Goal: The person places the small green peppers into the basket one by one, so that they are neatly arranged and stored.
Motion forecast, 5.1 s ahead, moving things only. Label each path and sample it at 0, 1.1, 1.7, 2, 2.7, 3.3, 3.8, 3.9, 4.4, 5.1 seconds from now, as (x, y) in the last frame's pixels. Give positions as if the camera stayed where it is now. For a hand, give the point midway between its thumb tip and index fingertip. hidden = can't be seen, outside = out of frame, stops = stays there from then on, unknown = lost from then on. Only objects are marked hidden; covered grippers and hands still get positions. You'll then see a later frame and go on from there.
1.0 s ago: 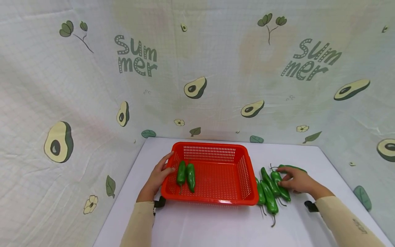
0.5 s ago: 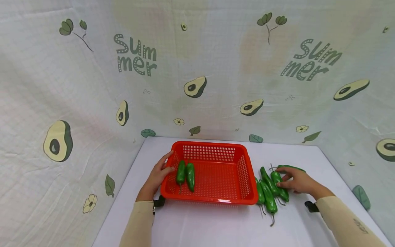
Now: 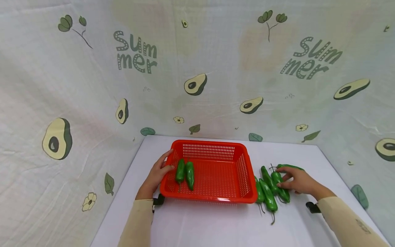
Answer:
small green pepper: (280, 186) (287, 181) (283, 178) (280, 177) (267, 167) (250, 158) (229, 156) (226, 155) (210, 159) (198, 163)
small green pepper: (291, 168) (291, 166) (291, 163) (287, 160) hidden hidden (285, 160) stops
right hand: (280, 181) (287, 176) (283, 172) (281, 171) (269, 161) (252, 151) (231, 149) (227, 149) (210, 153) (197, 156)

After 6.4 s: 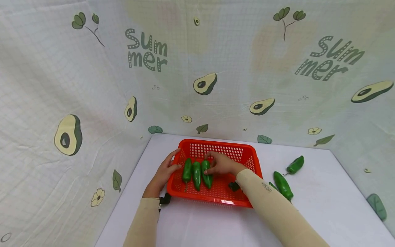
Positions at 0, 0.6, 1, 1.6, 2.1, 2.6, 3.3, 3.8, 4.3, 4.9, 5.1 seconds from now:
right hand: (206, 168) (207, 170) (207, 171) (207, 170) (208, 169) (208, 170) (209, 172) (209, 172) (210, 171) (226, 159) (244, 158)

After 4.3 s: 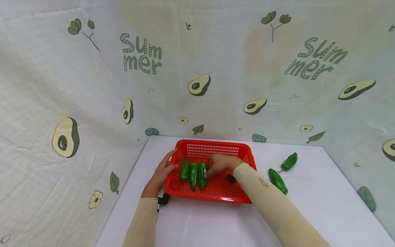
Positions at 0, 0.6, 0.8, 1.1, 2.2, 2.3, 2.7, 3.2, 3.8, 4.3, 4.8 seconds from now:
right hand: (206, 170) (221, 158) (238, 156) (259, 162) (281, 178) (280, 178) (278, 179) (275, 179) (271, 178) (272, 179) (276, 178)

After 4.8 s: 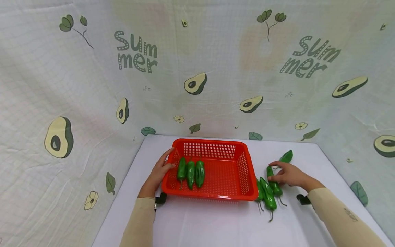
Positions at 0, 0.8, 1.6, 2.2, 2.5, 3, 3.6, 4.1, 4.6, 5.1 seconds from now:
small green pepper: (273, 180) (276, 170) (256, 151) (234, 148) (223, 151) (208, 159) (207, 161) (207, 166) (208, 169) (209, 171)
right hand: (272, 175) (276, 164) (257, 143) (235, 140) (224, 144) (209, 152) (206, 156) (206, 160) (207, 164) (208, 165)

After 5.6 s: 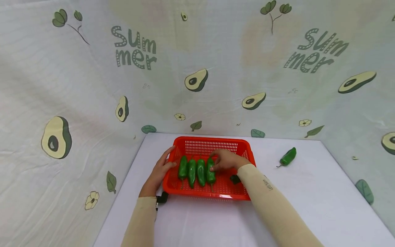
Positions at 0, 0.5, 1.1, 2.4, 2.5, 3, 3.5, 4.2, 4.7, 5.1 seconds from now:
right hand: (210, 166) (211, 167) (210, 167) (210, 166) (210, 166) (213, 161) (231, 152) (266, 172) (271, 185) (270, 187)

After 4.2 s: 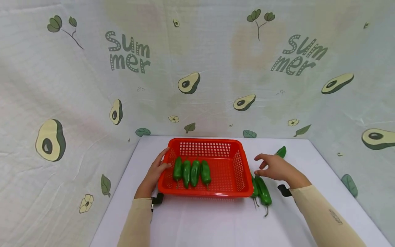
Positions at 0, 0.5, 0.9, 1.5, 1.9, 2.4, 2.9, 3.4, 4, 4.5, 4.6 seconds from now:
small green pepper: (264, 191) (264, 191) (263, 190) (261, 192) (262, 193) (262, 192) (264, 192) (265, 190) (265, 182) (262, 169) (262, 167)
right hand: (258, 170) (263, 182) (262, 184) (259, 185) (260, 186) (262, 185) (263, 185) (264, 182) (265, 175) (263, 163) (263, 159)

